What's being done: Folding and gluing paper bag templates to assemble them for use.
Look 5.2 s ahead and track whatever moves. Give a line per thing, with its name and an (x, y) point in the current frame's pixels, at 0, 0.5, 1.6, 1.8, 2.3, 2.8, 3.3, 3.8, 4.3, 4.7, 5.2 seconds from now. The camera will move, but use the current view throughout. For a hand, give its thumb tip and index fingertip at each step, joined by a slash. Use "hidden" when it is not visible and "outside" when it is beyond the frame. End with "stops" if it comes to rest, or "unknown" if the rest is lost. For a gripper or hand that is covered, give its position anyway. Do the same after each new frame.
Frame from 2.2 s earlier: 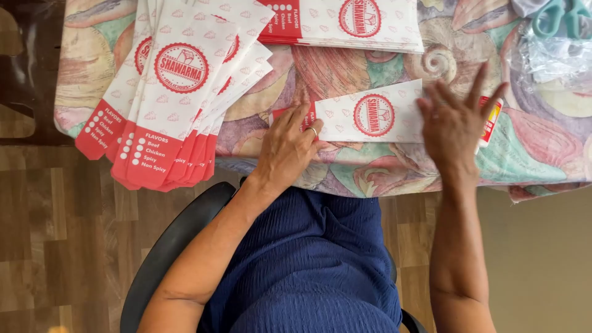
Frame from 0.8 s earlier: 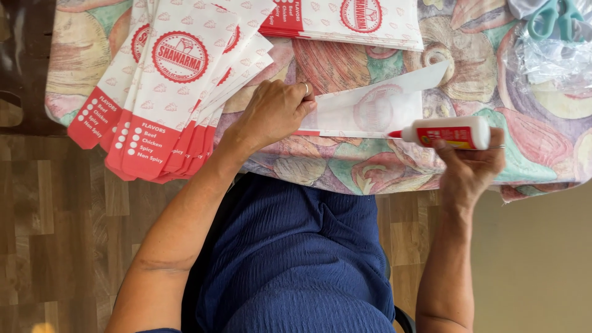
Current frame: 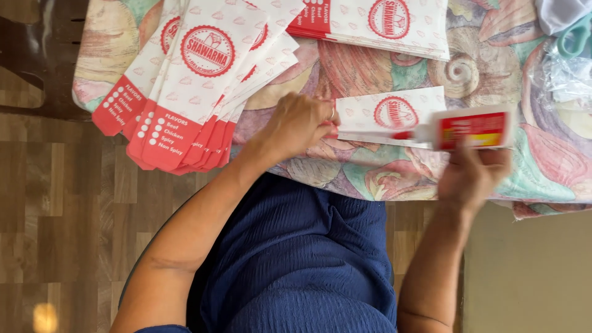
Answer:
white glue bottle with red nozzle: (462, 130) (505, 142) (505, 142) (505, 142) (505, 142) (505, 142) (505, 142) (505, 142) (534, 152) (528, 157) (486, 145)
red and white shawarma paper bag: (375, 117) (374, 119) (377, 117) (374, 118) (369, 144) (380, 82) (371, 22) stops
red and white shawarma paper bag: (199, 73) (199, 73) (199, 73) (199, 73) (199, 73) (210, 61) (378, 108) stops
left hand: (332, 131)/(331, 124) (337, 140)/(334, 136) (332, 134)/(317, 128) (382, 179)/(375, 112) (331, 135)/(331, 120) (200, 64)/(184, 37) (333, 127)/(337, 123) (336, 122)/(341, 119) (342, 111)/(342, 113) (334, 98)/(333, 114) (349, 90)/(339, 98)
right hand: (463, 133)/(489, 128) (456, 133)/(456, 133) (394, 139)/(421, 86) (394, 140)/(422, 87) (414, 65)/(424, 44) (405, 101)/(394, 92) (423, 137)/(421, 131) (427, 135)/(425, 130) (522, 153)/(542, 156) (521, 160)/(553, 163) (481, 150)/(510, 143)

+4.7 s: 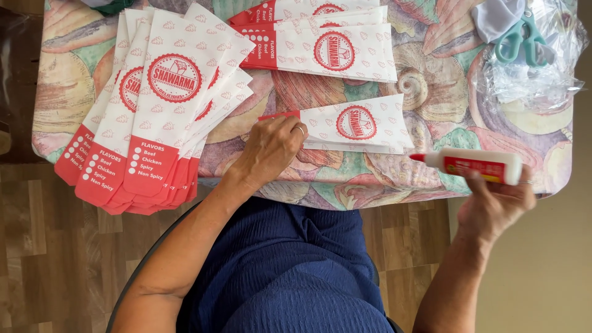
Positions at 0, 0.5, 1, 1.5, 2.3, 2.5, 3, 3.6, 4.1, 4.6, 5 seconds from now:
white glue bottle with red nozzle: (472, 166) (437, 155) (397, 150) (300, 140) (451, 139) stops
left hand: (291, 126)/(292, 141) (302, 118)/(295, 126) (298, 117)/(290, 121) (298, 107)/(292, 117) (303, 147)/(301, 148) (304, 147)/(302, 148) (303, 147)/(302, 146) (301, 155)/(301, 147) (332, 126)/(333, 112) (300, 143)/(267, 113) (303, 146)/(266, 113)
right hand: (468, 167)/(495, 169) (434, 159)/(458, 151) (395, 155)/(418, 144) (302, 145)/(321, 127) (383, 151)/(378, 154) (379, 152)/(374, 151) (379, 149)/(378, 150) (351, 142)/(355, 100) (349, 147)/(355, 101) (325, 162)/(352, 88) (382, 134)/(421, 89)

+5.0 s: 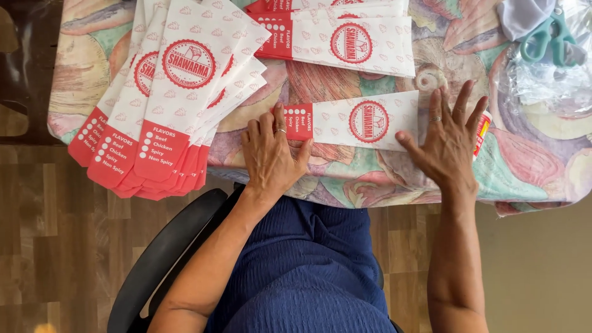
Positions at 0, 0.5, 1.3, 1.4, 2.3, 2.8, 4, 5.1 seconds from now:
red and white shawarma paper bag: (349, 121) (347, 124) (347, 124) (348, 124) (347, 123) (347, 124) (347, 45) (340, 42)
red and white shawarma paper bag: (182, 86) (182, 86) (182, 86) (182, 86) (182, 86) (182, 86) (179, 90) (337, 123)
left hand: (312, 141)/(276, 104) (309, 143)/(279, 98) (331, 146)/(333, 144) (330, 146)/(332, 143) (288, 143)/(276, 141) (336, 136)/(334, 111) (290, 165)/(287, 169) (294, 138)/(298, 142)
right hand: (395, 131)/(438, 86) (387, 189)/(411, 150) (394, 153)/(395, 155) (395, 151)/(396, 155) (377, 144)/(396, 107) (359, 140)/(394, 90) (370, 73)/(366, 61) (378, 161)/(376, 152)

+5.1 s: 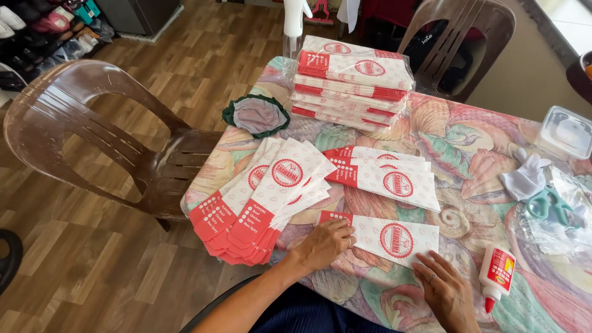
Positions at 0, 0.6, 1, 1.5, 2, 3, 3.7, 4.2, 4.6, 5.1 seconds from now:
white glue bottle with red nozzle: (497, 274) (497, 274) (493, 276) (524, 283) (491, 271) stops
left hand: (346, 239)/(349, 243) (350, 243)/(353, 240) (348, 242)/(353, 237) (350, 233)/(345, 236) (346, 242)/(347, 239) (341, 242)/(349, 243) (341, 245)/(349, 245) (345, 245)/(346, 244) (394, 230)/(392, 224) (337, 225)/(336, 213)
right hand: (416, 273)/(414, 264) (448, 259)/(444, 253) (476, 277)/(492, 272) (524, 284)/(535, 287) (456, 266)/(450, 260) (423, 265)/(423, 265) (381, 245)/(380, 236) (386, 250)/(401, 218) stops

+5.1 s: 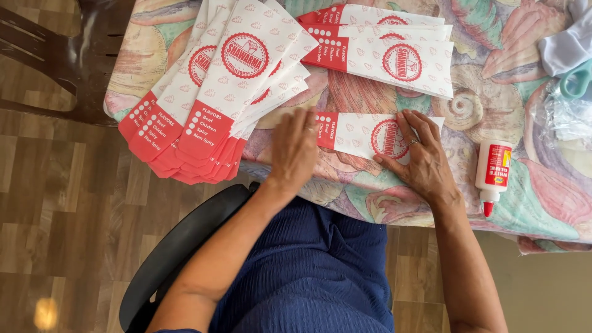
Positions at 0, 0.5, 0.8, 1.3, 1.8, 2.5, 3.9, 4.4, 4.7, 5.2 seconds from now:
white glue bottle with red nozzle: (494, 172) (494, 172) (494, 172) (499, 184) (477, 167) (413, 157) (497, 177) stops
red and white shawarma paper bag: (370, 135) (369, 136) (373, 135) (373, 131) (371, 131) (367, 130) (370, 132) (370, 131) (355, 158) (391, 76)
red and white shawarma paper bag: (233, 77) (233, 77) (233, 77) (233, 77) (233, 77) (233, 77) (233, 77) (233, 77) (233, 77) (222, 90)
left hand: (316, 128)/(314, 112) (330, 143)/(329, 122) (323, 139)/(340, 128) (331, 144)/(327, 139) (331, 125)/(323, 121) (330, 120)/(323, 121) (318, 159)/(325, 149) (334, 170)/(332, 144) (338, 181)/(351, 163) (191, 91)/(184, 81)
right hand: (375, 159)/(398, 114) (377, 163)/(401, 116) (431, 136)/(455, 113) (498, 173)/(504, 178) (467, 168)/(498, 171) (408, 158)/(437, 152) (341, 185)/(363, 133) (402, 179)/(434, 140) (441, 132)/(454, 135) (416, 100)/(403, 89)

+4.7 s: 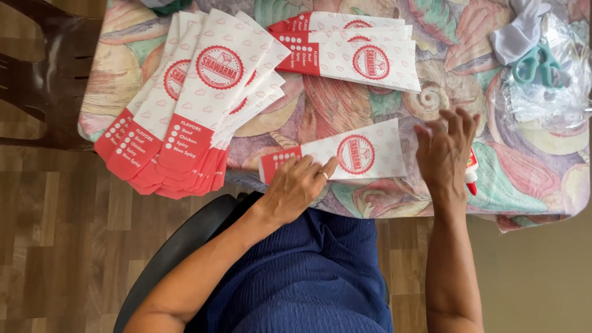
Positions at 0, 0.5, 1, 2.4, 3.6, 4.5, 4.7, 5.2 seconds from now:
white glue bottle with red nozzle: (472, 166) (472, 166) (472, 166) (447, 163) (398, 140) (477, 152) stops
red and white shawarma paper bag: (337, 157) (363, 77) (343, 54) stops
red and white shawarma paper bag: (210, 89) (201, 103) (363, 134) (360, 135) (367, 127) (361, 135) stops
left hand: (323, 181)/(334, 162) (170, 106)/(162, 97) (310, 155)/(315, 152) (321, 131)/(307, 136) (323, 134)/(315, 138) (322, 151)/(321, 152) (319, 155)/(321, 151) (321, 161)/(322, 151)
right hand: (415, 125)/(427, 127) (388, 97)/(374, 88) (398, 163)/(396, 156) (436, 167)/(457, 164) (399, 140)/(419, 131) (405, 158)/(403, 159) (404, 158)/(403, 158) (363, 148)/(363, 122)

